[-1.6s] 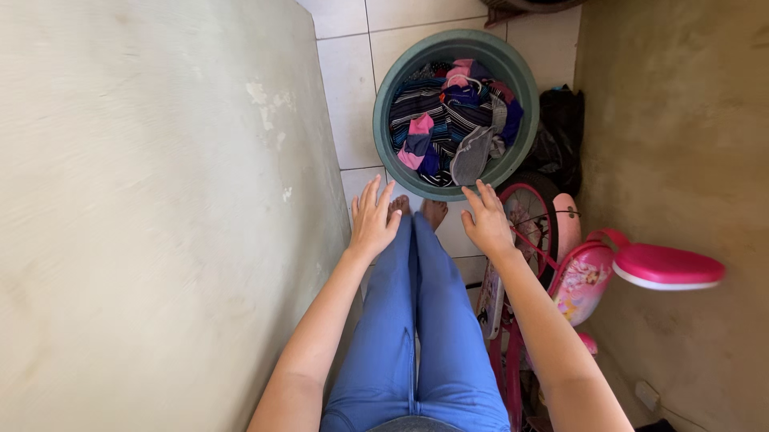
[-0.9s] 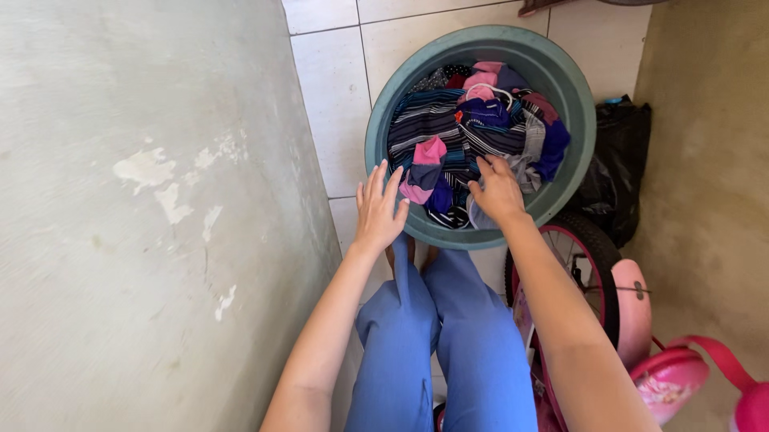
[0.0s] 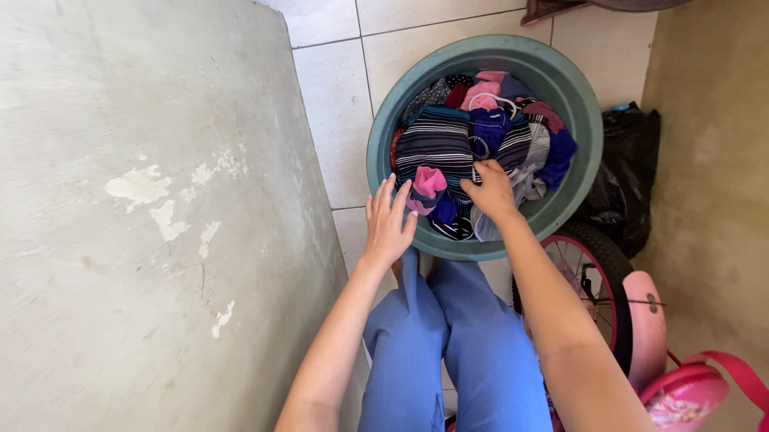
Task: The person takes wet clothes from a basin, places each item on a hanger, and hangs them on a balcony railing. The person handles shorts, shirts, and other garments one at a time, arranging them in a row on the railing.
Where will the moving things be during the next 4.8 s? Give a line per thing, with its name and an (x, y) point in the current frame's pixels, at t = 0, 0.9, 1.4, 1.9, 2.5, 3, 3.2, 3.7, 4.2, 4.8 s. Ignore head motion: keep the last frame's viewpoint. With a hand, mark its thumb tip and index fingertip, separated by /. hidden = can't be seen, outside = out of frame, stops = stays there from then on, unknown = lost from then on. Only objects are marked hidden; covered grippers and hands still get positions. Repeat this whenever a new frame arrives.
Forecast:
left hand: (414, 215)/(408, 182) (458, 276)/(436, 240) (348, 336)/(422, 293) outside unknown
right hand: (463, 182)/(472, 163) (613, 221)/(582, 199) (757, 411)/(652, 366) outside unknown

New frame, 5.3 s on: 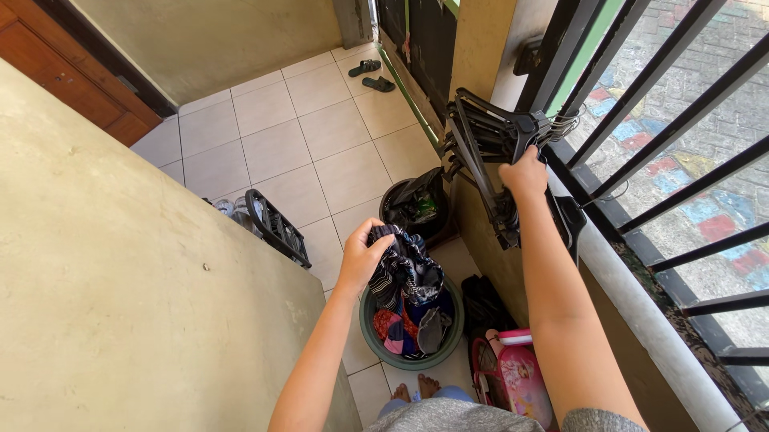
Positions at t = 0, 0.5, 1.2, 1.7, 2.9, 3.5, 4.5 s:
black, blue and white striped shorts: (405, 266) (397, 294) (347, 285) (342, 321) (386, 281) (380, 270) (379, 282)
black plastic hanger with metal hook: (519, 132) (529, 151) (507, 229) (432, 255) (383, 230) (375, 220) (363, 215)
left hand: (391, 236)/(387, 239) (392, 236)/(391, 230) (332, 237)/(337, 217) (363, 264)/(365, 237) (317, 271)/(317, 260) (329, 257)/(328, 246) (332, 258)/(331, 249)
right hand: (506, 169)/(533, 147) (521, 205)/(528, 197) (525, 263)/(531, 262) (480, 263)/(486, 256) (482, 217)/(473, 203) (446, 210)/(441, 199) (413, 236)/(418, 225)

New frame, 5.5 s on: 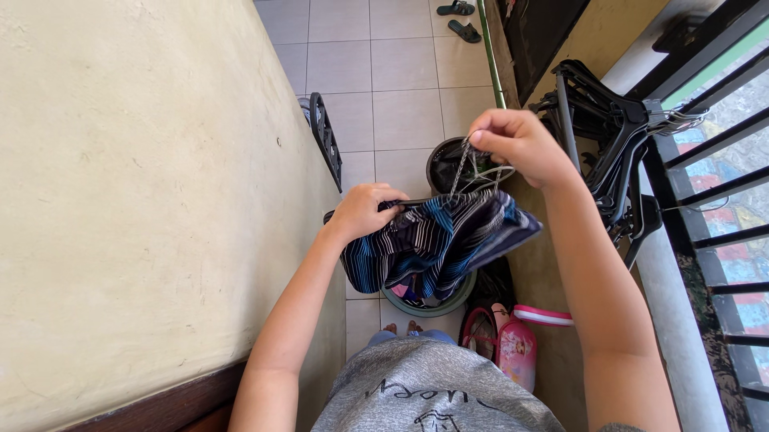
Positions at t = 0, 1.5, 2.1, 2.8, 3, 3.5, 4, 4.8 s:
black, blue and white striped shorts: (430, 242) (582, 303) outside outside hidden hidden hidden hidden
black plastic hanger with metal hook: (439, 202) (657, 255) outside hidden hidden hidden hidden hidden
left hand: (400, 208)/(405, 198) (557, 223)/(550, 214) (725, 359)/(714, 347) outside unknown
right hand: (472, 138)/(471, 143) (703, 329)/(707, 331) outside unknown

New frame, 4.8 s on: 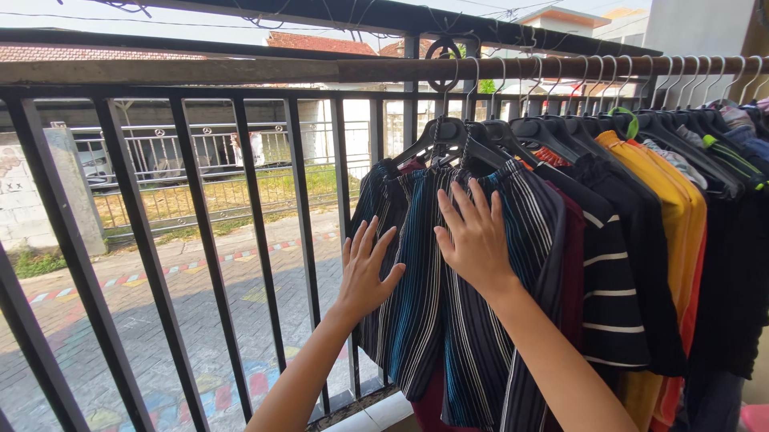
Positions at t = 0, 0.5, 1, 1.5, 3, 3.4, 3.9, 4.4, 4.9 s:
left hand: (403, 267)/(393, 229) (356, 300)/(344, 264) (322, 369)/(304, 332) outside unknown
right hand: (438, 228)/(441, 192) (379, 295)/(378, 260) (333, 360)/(326, 327) outside outside outside outside outside outside

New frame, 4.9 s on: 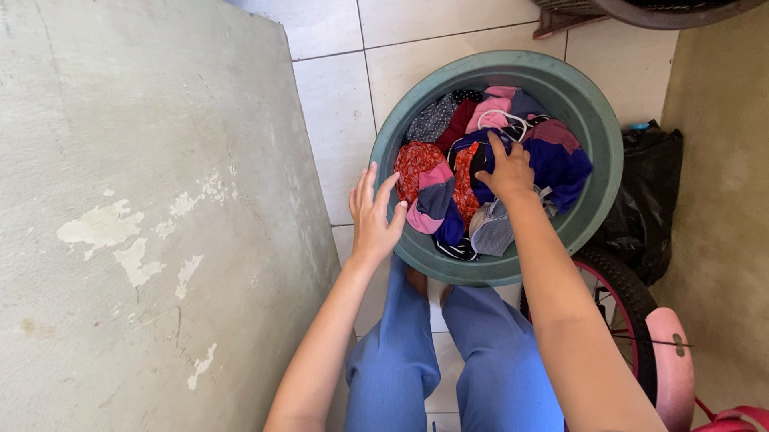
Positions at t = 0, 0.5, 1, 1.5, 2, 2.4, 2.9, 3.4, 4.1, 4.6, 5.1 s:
blue shorts with pink patch and white drawstring: (535, 160) (517, 156) (539, 189) outside hidden hidden hidden hidden hidden hidden hidden
left hand: (402, 205)/(397, 175) (412, 210)/(405, 179) (437, 246)/(421, 205) (432, 292)/(396, 247) outside unknown
right hand: (479, 178)/(491, 135) (470, 190)/(471, 172) (496, 226)/(500, 210) (481, 360)/(486, 343) outside unknown

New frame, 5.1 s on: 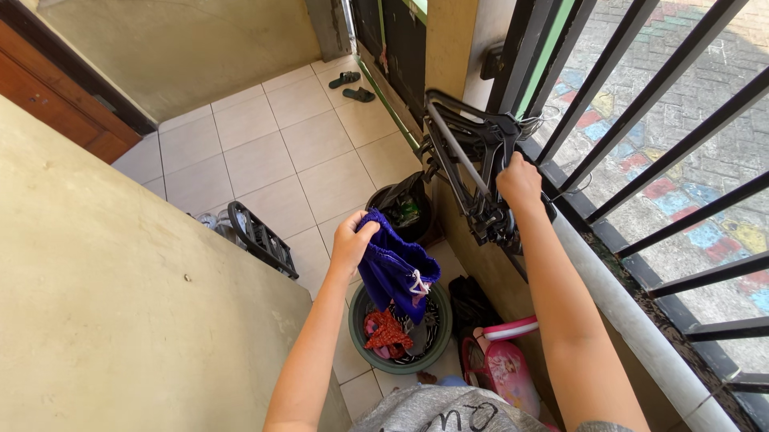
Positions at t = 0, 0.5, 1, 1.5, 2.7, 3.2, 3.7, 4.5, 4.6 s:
blue shorts with pink patch and white drawstring: (394, 266) (376, 266) (340, 270) (338, 305) (358, 287) (384, 297) (465, 332) outside outside
black plastic hanger with gray crossbar: (497, 134) (508, 165) (494, 209) (412, 210) (386, 231) (390, 231) (475, 218) (731, 362) outside
left hand: (376, 224)/(378, 226) (363, 213)/(368, 214) (331, 222)/(338, 221) (359, 249)/(344, 239) (317, 271)/(309, 259) (338, 264)/(330, 249) (424, 252)/(412, 236) (690, 363)/(685, 333) (738, 393)/(732, 360)
right hand: (510, 169)/(514, 161) (523, 222)/(517, 220) (515, 240)/(514, 235) (456, 229)/(453, 221) (462, 219)/(448, 208) (455, 257)/(447, 233) (554, 282)/(551, 255) outside outside

